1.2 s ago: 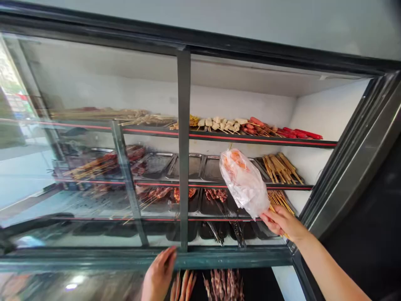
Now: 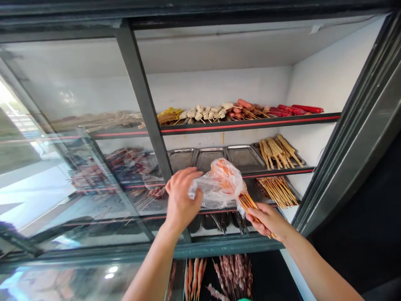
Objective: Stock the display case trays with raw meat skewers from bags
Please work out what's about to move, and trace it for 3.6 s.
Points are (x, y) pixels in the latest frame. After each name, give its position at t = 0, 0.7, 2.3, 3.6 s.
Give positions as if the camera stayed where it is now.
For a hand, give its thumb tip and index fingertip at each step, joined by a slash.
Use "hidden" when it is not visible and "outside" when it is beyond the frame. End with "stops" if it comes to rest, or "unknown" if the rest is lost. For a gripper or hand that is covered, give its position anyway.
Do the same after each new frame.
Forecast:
bunch of orange marinated meat skewers: (233, 186) (239, 187) hidden (176, 241)
clear plastic bag: (216, 186) (222, 186) (170, 260) (170, 268)
left hand: (197, 187)/(202, 174) (217, 182)/(221, 184) (130, 227)/(149, 228) (119, 234)/(121, 224)

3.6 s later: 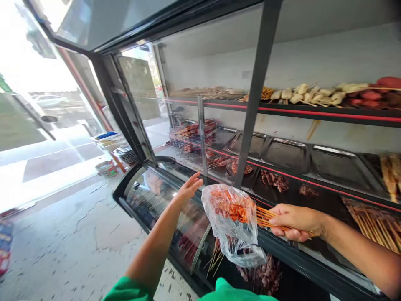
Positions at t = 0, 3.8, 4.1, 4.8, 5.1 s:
bunch of orange marinated meat skewers: (241, 209) (187, 169) (163, 159) (171, 166) (190, 168)
clear plastic bag: (233, 224) hidden hidden (156, 213) (168, 219)
right hand: (267, 226)/(275, 232) (185, 200)/(188, 209) (161, 186)/(159, 192) (170, 188)/(178, 185) (188, 194)/(192, 193)

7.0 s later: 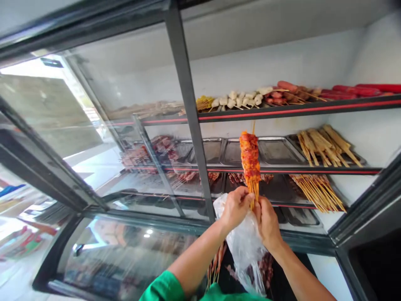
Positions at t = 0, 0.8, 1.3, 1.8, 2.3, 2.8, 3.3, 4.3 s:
bunch of orange marinated meat skewers: (251, 163) (246, 164) (257, 167) (252, 168) (246, 167) (244, 163) (243, 159) (240, 162)
clear plastic bag: (246, 247) (241, 247) (237, 240) (241, 241) (245, 241) (243, 235) stops
left hand: (251, 195)/(251, 200) (243, 191)/(243, 203) (252, 192)/(254, 199) (250, 189)/(254, 196) (245, 185)/(249, 193) (245, 185)/(244, 192) (244, 180)/(240, 186) (242, 180)/(244, 184)
right hand: (257, 203)/(253, 207) (247, 206)/(248, 208) (256, 203)/(250, 206) (256, 198)/(252, 207) (255, 194)/(253, 206) (252, 188)/(248, 200) (251, 186)/(247, 195) (252, 183)/(251, 189)

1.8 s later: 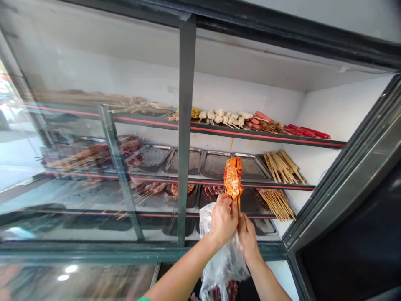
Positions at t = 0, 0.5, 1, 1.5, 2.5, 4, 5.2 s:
bunch of orange marinated meat skewers: (234, 181) (229, 180) (227, 176) (225, 172) (221, 174) (228, 208) (230, 164)
clear plastic bag: (222, 259) (227, 259) (225, 252) (226, 249) (224, 251) (225, 298) (221, 233)
left hand: (231, 202)/(235, 209) (228, 198)/(231, 206) (227, 198)/(226, 205) (225, 193)/(221, 200) (222, 193)/(224, 197) (227, 237)/(228, 243) (227, 182)/(229, 183)
right hand: (239, 211)/(232, 221) (237, 208)/(233, 219) (235, 201)/(228, 213) (232, 199)/(226, 208) (232, 196)/(231, 202) (230, 248)/(230, 258) unknown

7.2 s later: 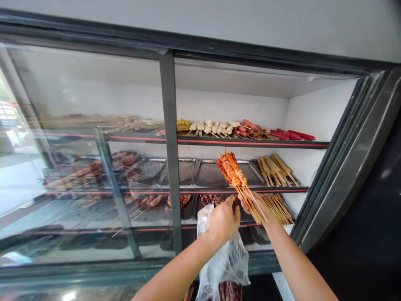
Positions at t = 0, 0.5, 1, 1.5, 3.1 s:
bunch of orange marinated meat skewers: (236, 176) (243, 175) (246, 168) (241, 167) hidden
clear plastic bag: (222, 259) (219, 267) (210, 261) (210, 264) hidden
left hand: (235, 207)/(234, 199) (232, 211)/(231, 204) (225, 217)/(226, 212) (216, 222)/(218, 210) unknown
right hand: (245, 192)/(243, 198) (252, 190)/(251, 196) (248, 174)/(251, 176) (239, 175)/(242, 177) unknown

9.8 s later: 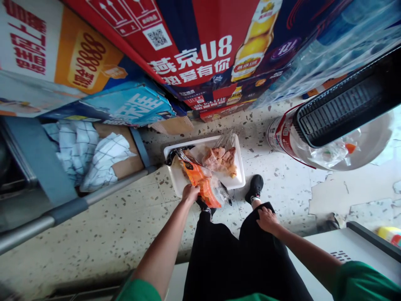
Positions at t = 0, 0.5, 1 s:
orange food packet: (203, 183) (199, 196) (193, 212)
right hand: (258, 220)/(256, 214) (233, 218)/(234, 200) (218, 214)/(211, 210)

